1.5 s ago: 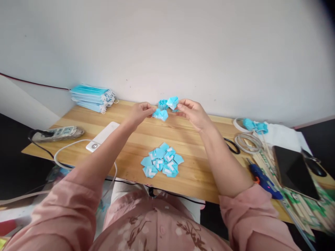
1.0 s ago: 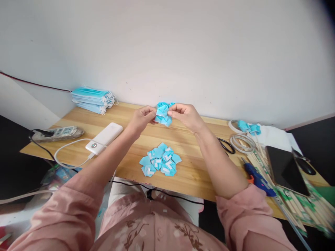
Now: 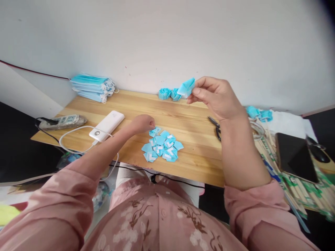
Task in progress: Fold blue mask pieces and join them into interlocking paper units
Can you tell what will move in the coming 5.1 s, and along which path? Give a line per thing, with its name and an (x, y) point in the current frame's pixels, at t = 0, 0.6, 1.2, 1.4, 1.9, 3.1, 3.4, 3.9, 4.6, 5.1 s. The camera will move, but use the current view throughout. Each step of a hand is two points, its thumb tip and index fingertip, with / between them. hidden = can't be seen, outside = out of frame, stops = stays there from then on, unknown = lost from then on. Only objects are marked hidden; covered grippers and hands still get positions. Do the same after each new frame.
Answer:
strip of interlocked blue folded pieces: (155, 131) (160, 107) (164, 111) (166, 108) (160, 108) (159, 109) stops
folded blue mask petal: (186, 88) (174, 96) (166, 104) (166, 101) (174, 108) (167, 109) (167, 109) (167, 109) (166, 109) (164, 108)
left hand: (151, 128)/(151, 129) (162, 102)/(163, 96) (170, 105)/(173, 94) (171, 104)/(168, 107) (164, 105)/(161, 104) (162, 106)/(161, 106) (162, 106)/(161, 106) (163, 105)/(161, 107) (165, 109)/(163, 105) (163, 108)/(162, 105)
right hand: (189, 89)/(191, 91) (177, 99)/(177, 100) (170, 106)/(171, 106) (171, 103)/(170, 104) (179, 110)/(181, 109) (170, 110)/(173, 111) (169, 110)/(173, 112) (170, 110)/(173, 111) (168, 111)/(171, 113) (167, 106)/(170, 109)

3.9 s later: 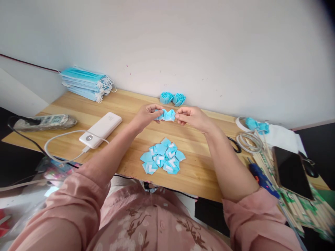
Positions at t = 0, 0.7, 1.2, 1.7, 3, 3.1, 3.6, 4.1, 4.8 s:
left hand: (167, 112)/(164, 113) (169, 116)/(167, 111) (166, 115)/(165, 111) (168, 112)/(168, 112) (167, 113)/(164, 119) (168, 114)/(165, 120) (168, 112)/(165, 120) (167, 115)/(163, 117) (164, 106)/(164, 114)
right hand: (173, 117)/(177, 118) (171, 118)/(174, 120) (172, 113)/(174, 116) (172, 118)/(174, 120) (175, 117)/(176, 119) (176, 118)/(176, 119) (176, 117)/(176, 119) (175, 109)/(172, 112) (168, 117)/(168, 117)

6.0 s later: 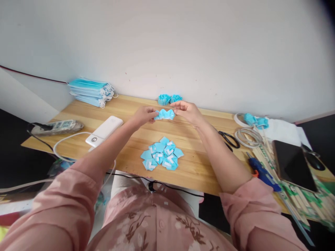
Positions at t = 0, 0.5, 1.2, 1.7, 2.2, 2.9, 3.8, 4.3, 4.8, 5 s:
strip of interlocked blue folded pieces: (164, 114) (149, 115) (146, 115) stops
folded blue mask petal: (171, 114) (154, 116) hidden hidden hidden hidden hidden hidden hidden hidden
folded blue mask petal: hidden hidden (169, 149) (169, 149) (201, 108) (175, 109) (174, 120) (170, 114) stops
left hand: (160, 114)/(157, 116) (143, 109)/(146, 108) (163, 131)/(172, 126) (169, 129)/(175, 125) (177, 118)/(181, 115) (179, 108)/(173, 112) (177, 123)/(172, 125) (173, 117)/(169, 119) (171, 119)/(168, 122) (171, 119)/(168, 123)
right hand: (172, 111)/(169, 106) (178, 122)/(174, 120) (174, 151)/(168, 147) (174, 150)/(169, 147) (196, 107)/(191, 106) (182, 103)/(178, 99) (177, 116)/(175, 109) (176, 117)/(173, 118) stops

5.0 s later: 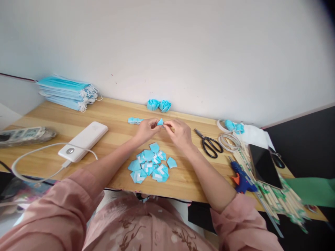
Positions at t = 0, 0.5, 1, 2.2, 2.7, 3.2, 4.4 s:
folded blue mask petal: (160, 123) (160, 123) (162, 121) (169, 111) (170, 104) (169, 103) (168, 107)
left hand: (161, 126)/(158, 130) (161, 126)/(158, 129) (163, 126)/(159, 129) (170, 115)/(164, 121) (171, 108)/(165, 110) (168, 107)/(166, 110) (169, 111)/(165, 114)
right hand: (164, 125)/(163, 126) (165, 124)/(163, 126) (169, 123)/(167, 124) (170, 117)/(171, 118) (175, 107)/(174, 110) (174, 108)/(171, 109) (171, 112)/(168, 114)

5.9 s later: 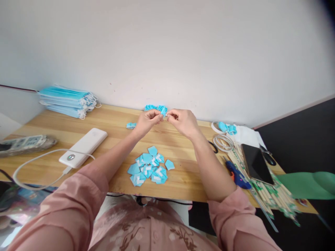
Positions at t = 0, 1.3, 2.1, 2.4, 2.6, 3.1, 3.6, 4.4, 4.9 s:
right hand: (169, 117)/(165, 116) (172, 117)/(169, 113) (173, 110)/(170, 97) (167, 117)/(164, 107) (167, 118)/(163, 109) (166, 119)/(161, 108) (165, 121)/(160, 107) (165, 121)/(159, 110) (164, 121)/(159, 111)

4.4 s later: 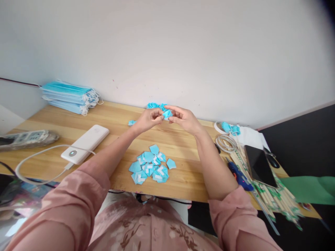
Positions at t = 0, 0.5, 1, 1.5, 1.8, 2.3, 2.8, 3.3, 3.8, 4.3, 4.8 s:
folded blue mask petal: (167, 114) (167, 115) (167, 114) (166, 114) (167, 114) (167, 114) (169, 117) (171, 118) (170, 118) (172, 121) (173, 122)
left hand: (165, 118)/(162, 119) (164, 119)/(160, 120) (167, 119)/(164, 119) (167, 117)/(162, 118) (168, 117)/(162, 119) (168, 117)/(162, 118) (169, 119)/(163, 120) (173, 121)/(167, 122) (170, 121)/(165, 122) (171, 125)/(170, 126) (170, 126)/(171, 128)
right hand: (168, 119)/(162, 108) (167, 119)/(162, 109) (168, 119)/(162, 107) (172, 116)/(169, 104) (171, 116)/(167, 104) (174, 112)/(169, 100) (178, 102)/(174, 94) (174, 123)/(173, 109) (176, 124)/(176, 127) (175, 126)/(171, 126) (174, 126)/(171, 127)

